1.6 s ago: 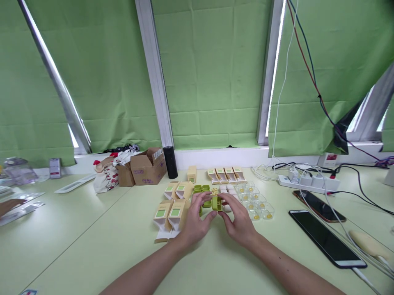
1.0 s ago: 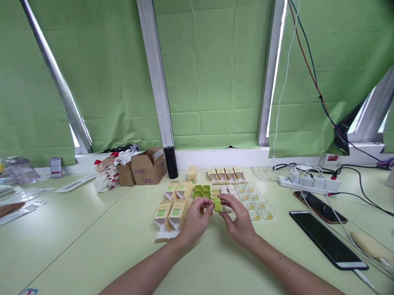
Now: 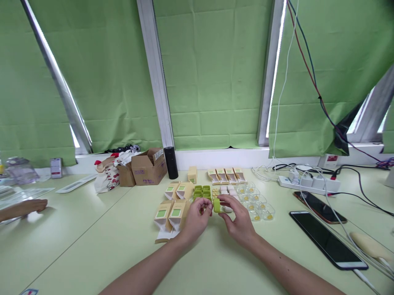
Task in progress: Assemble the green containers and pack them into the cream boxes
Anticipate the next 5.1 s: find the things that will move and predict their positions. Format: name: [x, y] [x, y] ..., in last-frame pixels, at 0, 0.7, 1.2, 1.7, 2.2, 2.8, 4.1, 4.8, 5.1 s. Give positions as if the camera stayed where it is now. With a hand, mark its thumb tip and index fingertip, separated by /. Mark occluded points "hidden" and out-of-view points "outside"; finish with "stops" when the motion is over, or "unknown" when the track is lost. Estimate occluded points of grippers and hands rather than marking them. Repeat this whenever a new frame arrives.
left hand: [214, 205]/[211, 209] [213, 204]/[211, 209] [213, 204]/[210, 209] [211, 202]/[209, 208] [205, 198]/[206, 203] [214, 211]/[215, 197] [214, 210]/[216, 197] [215, 207]/[212, 194] [213, 203]/[211, 199]

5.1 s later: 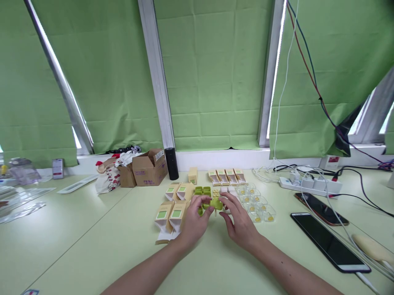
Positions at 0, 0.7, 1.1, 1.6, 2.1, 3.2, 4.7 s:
green container lid with ring: [217, 203] [218, 203] [217, 204] [213, 203] [210, 198] stops
white cylindrical insert: hidden hidden hidden [229, 206] [227, 206] [225, 199] [222, 201]
left hand: [213, 204]/[211, 200] [210, 204]/[210, 197] [219, 212]/[216, 196] [215, 211]/[214, 197] [214, 206]/[209, 191] [212, 208]/[207, 192] [216, 208]/[211, 192]
right hand: [226, 212]/[218, 199] [224, 210]/[220, 197] [223, 211]/[219, 198] [228, 209]/[222, 195] [232, 213]/[227, 207] [228, 200]/[227, 201] [223, 207]/[221, 197]

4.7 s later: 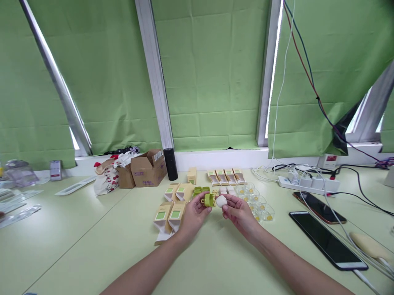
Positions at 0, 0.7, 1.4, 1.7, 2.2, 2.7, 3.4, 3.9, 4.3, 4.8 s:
green container lid with ring: [209, 200] [212, 205] [215, 207] [215, 207] [214, 205] [212, 199] [212, 203] [211, 202] [212, 204] [213, 205]
white cylindrical insert: [221, 201] [220, 204] [220, 205] [220, 205] [220, 205] [215, 204] [218, 208] stops
left hand: [214, 208]/[210, 192] [216, 214]/[215, 197] [216, 217]/[216, 201] [216, 216]/[217, 200] [215, 213]/[213, 195] [212, 205]/[211, 192] [217, 206]/[217, 197] [216, 206]/[214, 196] [216, 207]/[216, 196] [220, 208]/[217, 197]
right hand: [222, 207]/[220, 197] [219, 204]/[218, 204] [218, 204]/[218, 210] [219, 205]/[216, 201] [219, 205]/[217, 202] [216, 211]/[216, 203] [219, 212]/[212, 203] stops

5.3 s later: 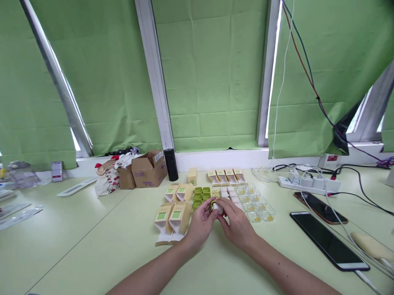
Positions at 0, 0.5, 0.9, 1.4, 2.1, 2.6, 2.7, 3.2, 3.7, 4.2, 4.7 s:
green container lid with ring: [214, 205] [216, 204] [216, 202] [217, 205] [214, 202] [209, 198] [209, 198] [208, 197] stops
white cylindrical insert: [217, 208] [218, 206] [221, 199] [224, 202] [218, 201] [214, 201] [214, 201] [212, 200] [211, 199] stops
clear container base with yellow sticker: hidden hidden [255, 217] [255, 217] [250, 211] [247, 207] [248, 207] [222, 216] [219, 217] [216, 218] [220, 207]
left hand: [220, 209]/[218, 197] [220, 209]/[217, 196] [209, 203]/[209, 194] [210, 212]/[219, 199] [216, 208]/[212, 197] [211, 200]/[209, 197] [211, 200]/[209, 197] [210, 199]/[208, 197] [209, 198]/[206, 196] [208, 198]/[206, 197] [206, 196]/[205, 196]
right hand: [221, 213]/[214, 202] [222, 212]/[217, 201] [220, 203]/[222, 196] [223, 199]/[221, 200] [224, 200]/[222, 210] [255, 215]/[252, 212] [259, 217]/[253, 214] [229, 221]/[229, 224] [232, 226]/[219, 206] [220, 224]/[216, 211] [224, 204]/[218, 201]

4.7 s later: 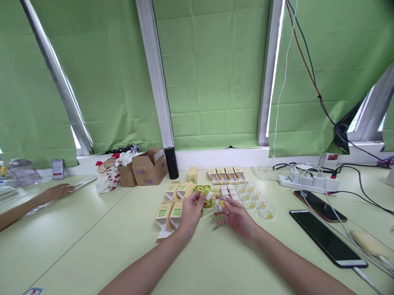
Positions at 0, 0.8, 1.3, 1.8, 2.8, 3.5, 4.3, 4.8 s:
green container lid with ring: [206, 193] [210, 196] [211, 196] [212, 197] [213, 200] [215, 199] [215, 200] [218, 197]
white cylindrical insert: [209, 196] [213, 201] [214, 202] [215, 203] hidden hidden hidden hidden
left hand: [206, 194]/[205, 193] [209, 197]/[208, 194] [212, 198]/[210, 196] [213, 199]/[211, 197] [215, 202]/[213, 198] [214, 201]/[211, 195] [220, 209]/[212, 194] [217, 207]/[213, 195]
right hand: [224, 202]/[218, 199] [220, 207]/[220, 200] [221, 208]/[220, 200] [220, 210]/[220, 200] [219, 211]/[219, 200] [216, 211]/[219, 194] [223, 204]/[220, 192] [227, 202]/[222, 193]

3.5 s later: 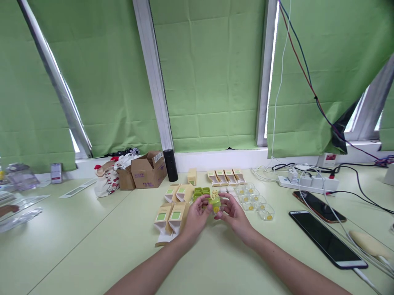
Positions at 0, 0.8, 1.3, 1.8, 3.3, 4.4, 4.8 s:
green container lid with ring: [214, 202] [214, 202] [217, 199] [216, 199] [218, 216] stops
clear container base with yellow sticker: [215, 208] [220, 201] [221, 201] [220, 204] [219, 224] stops
left hand: [214, 203]/[211, 197] [219, 211]/[212, 196] [217, 209]/[212, 197] [217, 208]/[212, 196] [219, 225]/[221, 211] [219, 190]/[219, 185] [220, 190]/[219, 185]
right hand: [216, 214]/[218, 196] [222, 206]/[219, 194] [226, 204]/[221, 195] [224, 207]/[222, 193] [232, 203]/[232, 194] [234, 200]/[235, 193] [232, 200]/[233, 193]

